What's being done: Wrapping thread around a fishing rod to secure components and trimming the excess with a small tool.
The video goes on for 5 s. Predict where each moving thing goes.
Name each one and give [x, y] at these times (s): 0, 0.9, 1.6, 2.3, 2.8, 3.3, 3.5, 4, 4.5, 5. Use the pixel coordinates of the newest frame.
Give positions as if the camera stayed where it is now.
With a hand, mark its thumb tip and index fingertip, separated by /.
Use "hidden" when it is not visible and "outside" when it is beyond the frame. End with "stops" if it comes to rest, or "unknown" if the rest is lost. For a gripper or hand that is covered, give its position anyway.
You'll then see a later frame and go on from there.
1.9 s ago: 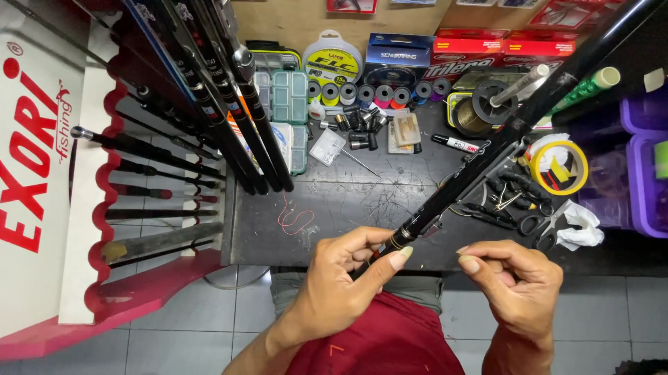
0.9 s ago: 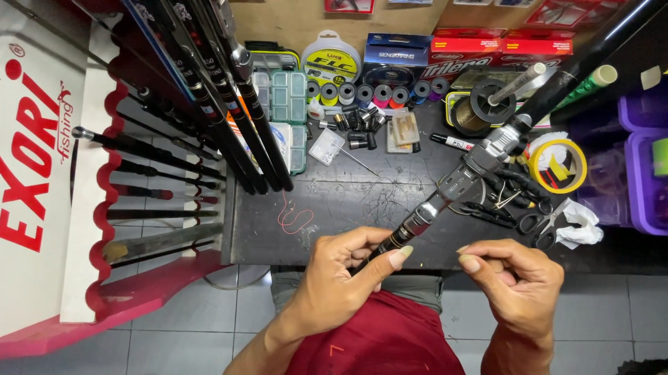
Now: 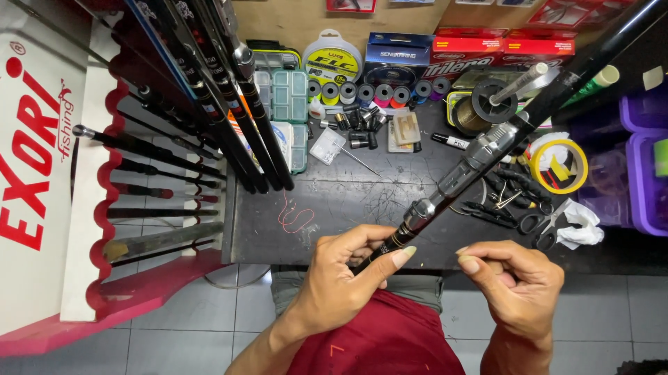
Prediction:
black fishing rod with silver reel seat: [505, 138] [504, 134] [496, 132] [489, 132] [502, 137] [505, 136] [513, 138] [519, 142] stops
left hand: [405, 256]/[406, 239] [405, 248]/[388, 234] [406, 250]/[390, 234] [402, 247]/[391, 226] [403, 256]/[403, 239] [406, 248]/[392, 233] [405, 257]/[397, 241] [406, 256]/[403, 244] [403, 259]/[411, 254] [399, 262]/[408, 254]
right hand: [463, 258]/[464, 252] [466, 263]/[467, 254] [472, 274]/[478, 261] [465, 263]/[470, 252] [460, 259]/[465, 250] [465, 265]/[472, 255] [464, 260]/[472, 252] [466, 267]/[474, 257] [461, 263]/[467, 256] [460, 262]/[465, 255]

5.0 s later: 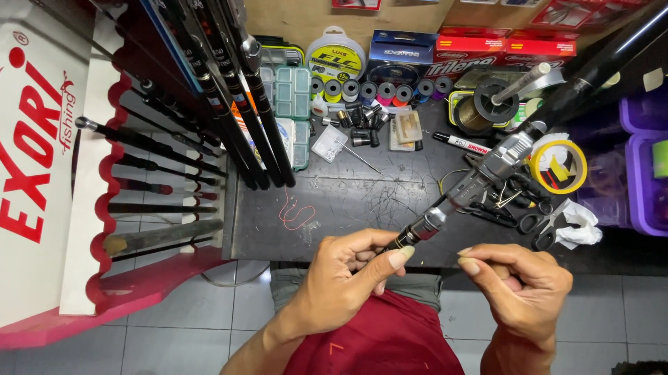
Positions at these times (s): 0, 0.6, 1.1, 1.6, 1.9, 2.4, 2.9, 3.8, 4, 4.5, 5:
black fishing rod with silver reel seat: [523, 141] [519, 141] [526, 150] [519, 139] [514, 135] [516, 141] [501, 134] [490, 132] [488, 126] [493, 129] [501, 128]
left hand: [404, 256]/[412, 249] [413, 265]/[416, 240] [413, 263]/[400, 246] [407, 255]/[407, 239] [408, 251]/[404, 236] [411, 260]/[397, 242] [407, 252]/[399, 235] [401, 245]/[399, 230] [401, 236]/[386, 216] [400, 245]/[383, 227] [400, 249]/[396, 240]
right hand: [462, 258]/[467, 251] [456, 266]/[463, 256] [454, 264]/[460, 255] [475, 267]/[472, 263] [464, 275]/[468, 266] [461, 260]/[467, 250] [462, 263]/[467, 252] [468, 263]/[475, 252] [469, 266]/[477, 255] [468, 258]/[477, 247] [472, 260]/[480, 251]

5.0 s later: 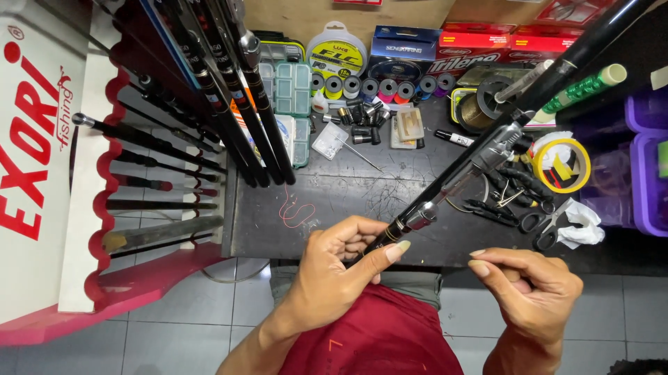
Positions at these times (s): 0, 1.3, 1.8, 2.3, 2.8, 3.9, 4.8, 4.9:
black fishing rod with silver reel seat: [505, 128] [520, 140] [512, 138] [524, 150] [525, 152] [452, 158] [431, 158] [431, 157]
small white glue bottle: [320, 104] [320, 104] [320, 104] [320, 104] [320, 104] [320, 104] [341, 117] [341, 137]
left hand: [400, 250]/[397, 241] [413, 266]/[402, 246] [412, 261]/[410, 251] [427, 261]/[420, 254] [430, 254]/[408, 248] [355, 268]/[348, 273] [342, 258]/[338, 260] [342, 258]/[340, 257]
right hand: [473, 261]/[482, 252] [457, 267]/[468, 255] [457, 271]/[468, 262] [455, 259]/[461, 249] [439, 246]/[442, 240] [355, 141]/[360, 125] [335, 123]/[342, 125] [336, 143]/[340, 143]

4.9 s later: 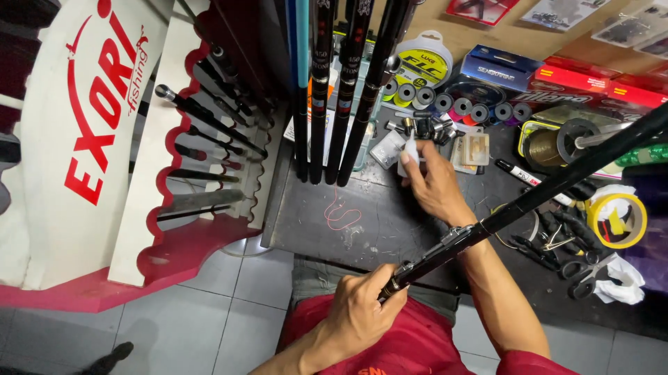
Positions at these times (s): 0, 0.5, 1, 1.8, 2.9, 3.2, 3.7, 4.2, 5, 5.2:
black fishing rod with silver reel seat: [522, 203] [529, 202] [527, 202] [527, 200] [529, 215] [529, 214] [528, 211] [528, 216] [537, 220] [541, 218]
small white glue bottle: [410, 152] [408, 173] [406, 170] [418, 168] [364, 204] [363, 206] [359, 207] [344, 204] [313, 195] [314, 196]
left hand: [402, 283]/[400, 281] [407, 283]/[403, 284] [407, 282]/[402, 281] [406, 283]/[401, 283] [408, 292]/[401, 295] [409, 291]/[401, 294] [407, 292]/[400, 294] [407, 294]/[399, 300] [413, 300]/[408, 302] [415, 299]/[406, 305]
right hand: [404, 158]/[405, 156] [397, 172]/[401, 171] [394, 167]/[399, 171] [410, 167]/[407, 165] [362, 209]/[360, 199] [360, 210]/[358, 199] [359, 210]/[355, 198] [342, 210]/[342, 199] [313, 201]/[314, 190] [313, 203]/[315, 191]

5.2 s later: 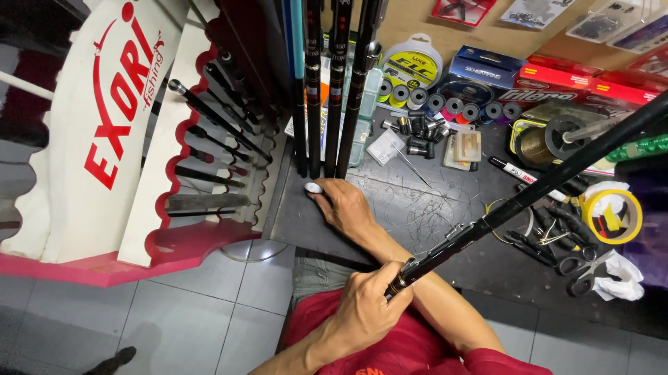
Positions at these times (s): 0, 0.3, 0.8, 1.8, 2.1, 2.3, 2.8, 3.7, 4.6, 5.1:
black fishing rod with silver reel seat: [524, 198] [526, 192] [518, 181] [514, 158] [508, 154] [508, 155] [522, 166] [535, 179] [548, 181] [557, 182]
small white glue bottle: [313, 187] [347, 195] [398, 109] [385, 107] stops
thin metal needle tool: [414, 170] [414, 170] hidden hidden [406, 158] [406, 156] [405, 168] hidden [474, 291] [458, 278]
left hand: [407, 281]/[398, 286] [407, 277]/[398, 284] [402, 272]/[392, 283] [402, 263]/[381, 275] [401, 258]/[382, 269] [404, 258]/[385, 270] [409, 262]/[388, 273] [424, 265]/[409, 276] [449, 261]/[415, 274] [451, 263]/[418, 274]
right hand: [312, 194]/[314, 183] [341, 206]/[344, 191] [392, 116]/[402, 116] [402, 137]/[411, 128] [406, 162]/[410, 154] [407, 161]/[411, 156] [405, 167]/[403, 168] [397, 167]/[398, 167] [497, 306]/[503, 305] [480, 294]/[483, 295]

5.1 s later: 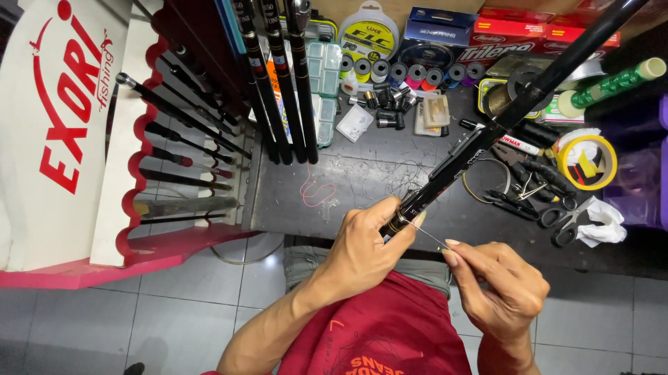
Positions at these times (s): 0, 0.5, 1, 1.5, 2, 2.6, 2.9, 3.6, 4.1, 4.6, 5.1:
black fishing rod with silver reel seat: [505, 119] [506, 119] [507, 118] [505, 116] [555, 110] [599, 104] [593, 93] [593, 64] [567, 43] [575, 31] [554, 46]
thin metal needle tool: [426, 233] [430, 235] [428, 233] hidden hidden hidden hidden [412, 215] stops
left hand: [416, 219]/[384, 234] [416, 218]/[384, 234] [417, 218]/[386, 235] [409, 221]/[380, 237] [418, 220]/[397, 233] [446, 194]/[435, 196] [455, 170]/[445, 170] [467, 142]/[459, 140] [467, 122]/[443, 133] [468, 117]/[440, 127] [478, 120]/[437, 132]
right hand: [449, 246]/[452, 246] [453, 249]/[457, 248] [452, 245]/[455, 246] [487, 243]/[482, 241] [463, 195]/[460, 192] [465, 194]/[460, 194] [463, 194]/[459, 194] [462, 194]/[458, 193] [481, 194]/[457, 189] [472, 192]/[459, 192] [469, 190]/[456, 193]

